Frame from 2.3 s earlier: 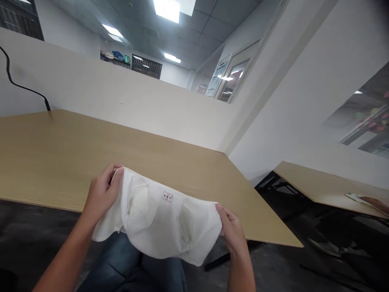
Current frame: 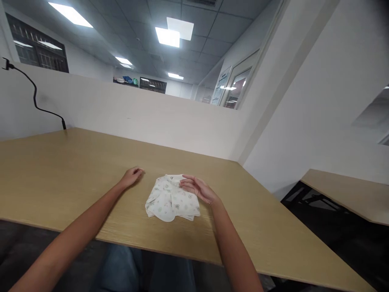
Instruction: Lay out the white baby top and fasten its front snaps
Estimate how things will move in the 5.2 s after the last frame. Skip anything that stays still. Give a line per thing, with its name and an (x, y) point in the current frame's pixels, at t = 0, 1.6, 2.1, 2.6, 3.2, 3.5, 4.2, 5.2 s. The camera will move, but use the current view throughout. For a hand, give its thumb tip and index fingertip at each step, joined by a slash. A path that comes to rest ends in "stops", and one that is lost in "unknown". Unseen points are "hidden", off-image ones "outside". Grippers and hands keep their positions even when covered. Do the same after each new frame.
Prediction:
white patterned baby top: (173, 199) (176, 193) (174, 194) (175, 195) (176, 193) stops
right hand: (195, 176)/(186, 177) (201, 192)/(201, 192) unknown

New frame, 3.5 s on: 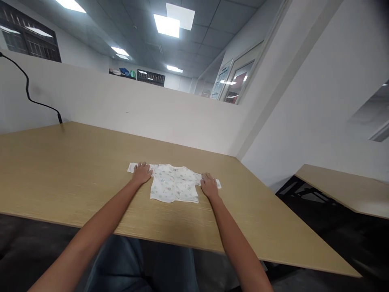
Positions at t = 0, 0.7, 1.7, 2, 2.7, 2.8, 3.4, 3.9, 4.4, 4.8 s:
right hand: (202, 180)/(203, 174) (205, 177)/(202, 175) (196, 182)/(196, 178) (196, 181)/(196, 178) (202, 182)/(203, 179) (203, 179)/(202, 178) (186, 202)/(179, 203) (185, 203)/(180, 209) (177, 198)/(184, 201) (177, 204)/(182, 205)

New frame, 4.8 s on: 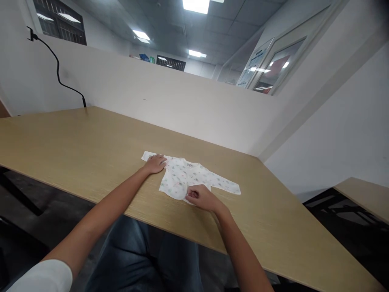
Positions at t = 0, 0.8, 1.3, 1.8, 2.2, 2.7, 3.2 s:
left hand: (166, 163)/(166, 160) (166, 163)/(167, 160) (166, 162)/(166, 160) (185, 182)/(185, 171) (185, 181)/(183, 169) (184, 180)/(180, 168) (185, 180)/(180, 168)
right hand: (188, 197)/(193, 199) (178, 198)/(177, 198) (188, 186)/(187, 185) (190, 176)/(194, 169) (192, 176)/(195, 169) (192, 177)/(196, 167) (190, 179)/(191, 171)

